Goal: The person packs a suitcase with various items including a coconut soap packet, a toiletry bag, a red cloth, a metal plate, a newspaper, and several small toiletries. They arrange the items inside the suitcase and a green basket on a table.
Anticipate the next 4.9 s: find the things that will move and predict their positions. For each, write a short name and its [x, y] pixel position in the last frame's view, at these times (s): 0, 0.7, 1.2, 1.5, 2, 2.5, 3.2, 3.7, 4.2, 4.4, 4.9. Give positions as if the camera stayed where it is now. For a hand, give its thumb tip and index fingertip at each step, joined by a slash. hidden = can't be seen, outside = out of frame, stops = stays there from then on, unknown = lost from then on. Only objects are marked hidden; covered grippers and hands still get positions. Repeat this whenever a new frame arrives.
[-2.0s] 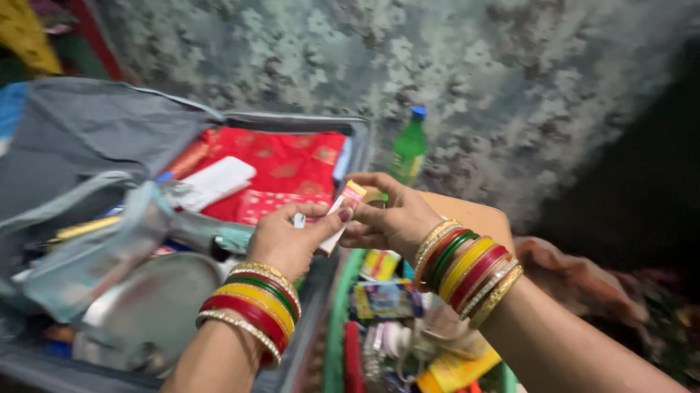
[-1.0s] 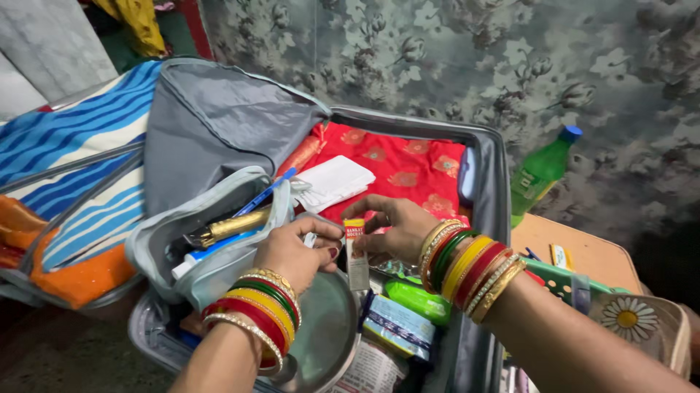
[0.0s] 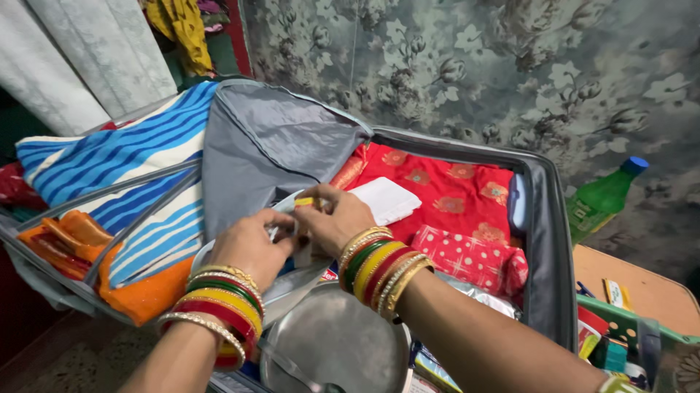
blue and yellow soap packet: outside outside outside outside outside [654, 359] [626, 338] [449, 331] outside outside outside
left hand: [298, 241]/[288, 226] [421, 376]/[413, 349] outside/[499, 370] outside/[592, 349] outside/[550, 361] outside/[533, 343] [635, 353]/[594, 322] [442, 325]/[403, 326] outside/[403, 373] outside/[409, 361] outside/[416, 349]
right hand: [300, 210]/[305, 200] [434, 348]/[434, 348] [527, 383]/[511, 363] [626, 391]/[601, 369] outside/[606, 379] outside/[684, 335] [699, 316]/[680, 296] [493, 324]/[481, 302] outside outside outside

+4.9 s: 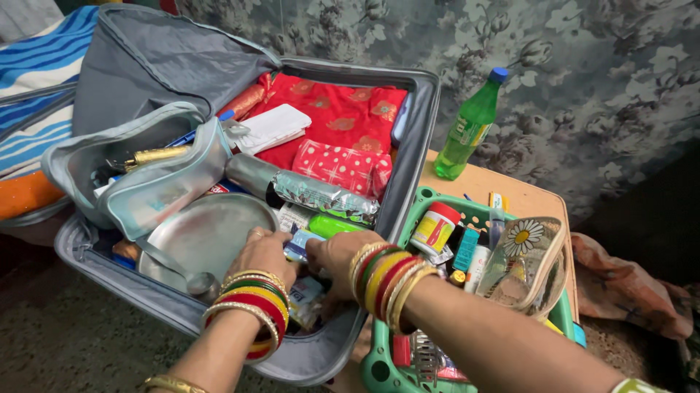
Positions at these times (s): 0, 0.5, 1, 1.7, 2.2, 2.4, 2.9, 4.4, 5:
blue and yellow soap packet: [306, 300] [286, 286] stops
small white jar with red lid: [434, 228] hidden hidden [470, 203] [496, 195] [496, 195] [444, 178] [250, 192] [276, 202]
left hand: [293, 266]/[285, 236] [372, 204]/[366, 189] [435, 214]/[424, 199] [473, 229]/[441, 196] [507, 239]/[457, 190] [512, 240]/[459, 189] [458, 225]/[405, 173] [230, 205]/[234, 177] [273, 206]/[266, 192]
right hand: [330, 313]/[315, 265] [412, 214]/[397, 206] [419, 272]/[423, 218] [502, 195]/[472, 176] [523, 178]/[496, 179] [525, 178]/[497, 177] [452, 170]/[438, 156] [242, 182]/[263, 167] [269, 194]/[288, 169]

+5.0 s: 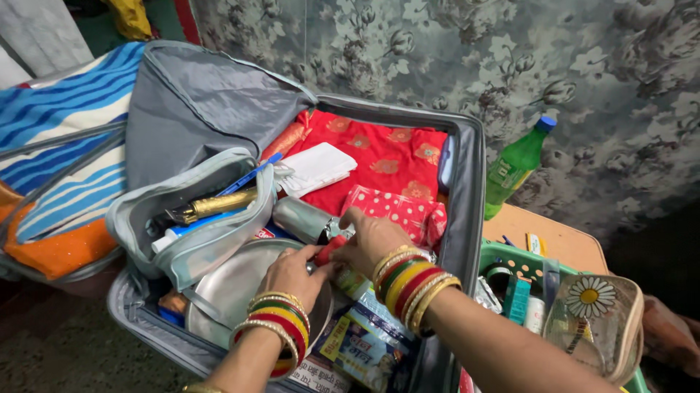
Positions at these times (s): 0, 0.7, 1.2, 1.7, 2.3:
small white jar with red lid: [343, 267] [357, 278] [366, 283] [375, 289] [375, 289]
small silver sachet: [487, 297] [487, 297] hidden hidden [516, 273]
left hand: [334, 267]/[322, 249] [346, 258]/[318, 267] [401, 234]/[378, 218] [535, 272]/[515, 255] [522, 290]/[504, 265]
right hand: [334, 257]/[349, 226] [359, 278]/[354, 258] [439, 259]/[435, 250] [491, 308]/[485, 303] [519, 284]/[503, 265]

